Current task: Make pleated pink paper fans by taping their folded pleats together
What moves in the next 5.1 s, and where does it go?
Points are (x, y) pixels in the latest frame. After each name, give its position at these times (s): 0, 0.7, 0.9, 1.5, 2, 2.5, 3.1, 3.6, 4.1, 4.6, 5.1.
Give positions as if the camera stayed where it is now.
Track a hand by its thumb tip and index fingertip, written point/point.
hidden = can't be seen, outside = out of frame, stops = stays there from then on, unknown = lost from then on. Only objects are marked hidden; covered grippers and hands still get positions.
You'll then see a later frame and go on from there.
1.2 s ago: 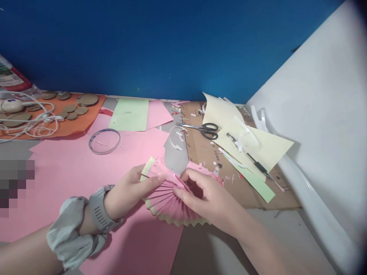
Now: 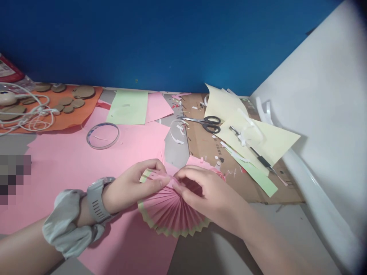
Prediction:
pleated pink paper fan with green edge: (171, 207) (171, 218) (170, 214) (168, 184) (172, 180) (177, 171) (189, 174) (197, 173) (191, 165) (157, 194) (125, 159)
left hand: (170, 177)/(165, 182) (171, 181)/(163, 187) (170, 179)/(162, 185) (161, 164)/(162, 160) (154, 173)/(156, 153) (154, 172)/(125, 125) (161, 183)/(170, 171) (168, 206)/(190, 180) (132, 170)/(143, 172) (150, 181)/(142, 186) (132, 257)/(145, 219)
right hand: (177, 184)/(172, 186) (181, 190)/(176, 200) (181, 188)/(168, 182) (181, 183)/(184, 192) (190, 167)/(183, 156) (202, 158)/(197, 149) (205, 153)/(199, 147) (205, 152)/(201, 146) (220, 147)/(213, 141) (206, 160)/(193, 147) (210, 159)/(202, 157)

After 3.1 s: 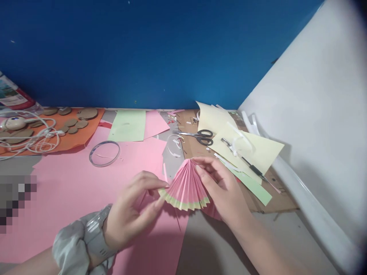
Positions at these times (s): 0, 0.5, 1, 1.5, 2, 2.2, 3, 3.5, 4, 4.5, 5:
pleated pink paper fan with green edge: (186, 187) (193, 186) (188, 179) (157, 212) (125, 176) stops
pleated pink paper fan with green edge: (210, 205) (210, 205) (210, 205) (210, 205) (210, 205) (208, 198) (189, 210) (179, 210) (170, 214) (167, 211) (170, 233)
left hand: (160, 198)/(168, 186) (167, 221)/(186, 194) (133, 187)/(143, 188) (149, 197)/(142, 202) outside/(146, 236) (129, 215)/(130, 176) (165, 226)/(157, 180) (168, 192)/(167, 190) (166, 187)/(160, 175) (175, 203)/(178, 191) (185, 226)/(192, 210)
right hand: (198, 167)/(193, 161) (198, 166)/(195, 161) (210, 162)/(204, 156) (198, 174)/(187, 162) (203, 173)/(196, 171) (210, 197)/(214, 201) (205, 198)/(204, 202) (181, 188)/(178, 190) (183, 196)/(187, 204) (184, 196)/(190, 205) (177, 196)/(182, 204)

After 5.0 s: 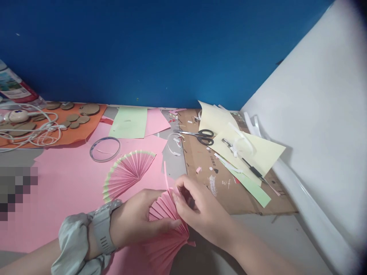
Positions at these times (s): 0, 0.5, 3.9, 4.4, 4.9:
pleated pink paper fan with green edge: (166, 229) (165, 217) (165, 186) (172, 179) (164, 193)
left hand: (181, 223)/(189, 208) (174, 210)/(175, 190) (144, 177)/(151, 164) (143, 176)/(156, 186) unknown
right hand: (175, 194)/(180, 202) (175, 197)/(182, 201) (168, 215)/(174, 164) (178, 198)/(184, 156) (170, 205)/(179, 164)

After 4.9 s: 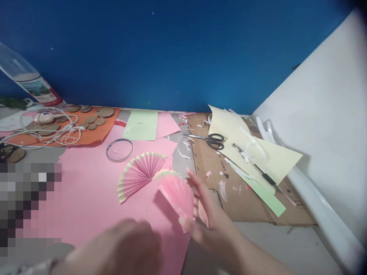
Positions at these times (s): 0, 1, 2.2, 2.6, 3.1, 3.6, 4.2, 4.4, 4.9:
pleated pink paper fan with green edge: (138, 173) (132, 188) stops
pleated pink paper fan with green edge: (177, 194) (165, 165) (170, 165) stops
thin roll of white tape: (119, 150) (119, 150) (119, 150) (117, 148) (111, 113) (194, 163) (186, 204) (169, 205) (175, 204)
right hand: (183, 206)/(190, 167) (168, 178)/(176, 152) (247, 165)/(246, 164) (248, 168)/(245, 169) (251, 166)/(245, 167) unknown

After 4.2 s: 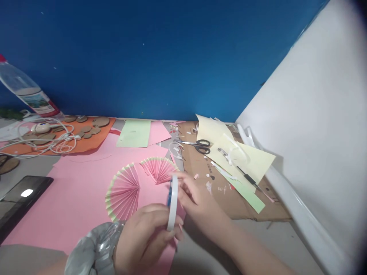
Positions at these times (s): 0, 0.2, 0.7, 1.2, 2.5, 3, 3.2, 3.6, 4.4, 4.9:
thin roll of white tape: (173, 202) (158, 205) (162, 202) (159, 193) (160, 201) (166, 221) (152, 216) (151, 209) (152, 197) (154, 196)
left hand: (176, 226)/(186, 235) (171, 220)/(181, 219) (168, 229)/(174, 223) (163, 214)/(175, 208) (174, 218)/(175, 228) (172, 218)/(178, 234) (152, 193)/(155, 205) (145, 186)/(141, 194) (141, 182)/(131, 187) (142, 181)/(135, 182)
right hand: (178, 185)/(171, 178) (178, 208)/(176, 180) (172, 215)/(170, 200) (171, 214)/(173, 208) (174, 212)/(166, 204) (162, 189)/(168, 199) (140, 174)/(149, 178) (134, 167)/(141, 171) (132, 160)/(137, 163) (129, 160)/(137, 162)

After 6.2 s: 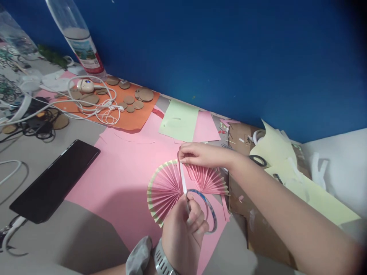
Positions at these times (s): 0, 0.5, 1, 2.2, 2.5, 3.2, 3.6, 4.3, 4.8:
thin roll of white tape: (201, 211) (197, 214) (196, 181) (183, 168) (190, 171) (234, 195) (239, 200) (244, 198) hidden
black-handled scissors: (252, 159) (252, 159) (252, 159) (250, 157) (280, 167) (298, 240) (285, 223) (290, 231) (355, 231)
left hand: (186, 196)/(194, 202) (187, 197)/(193, 209) (204, 207)/(217, 217) (189, 188)/(204, 191) (195, 192)/(216, 191) (231, 235)/(256, 242) (238, 239)/(265, 239) (246, 242)/(264, 245) unknown

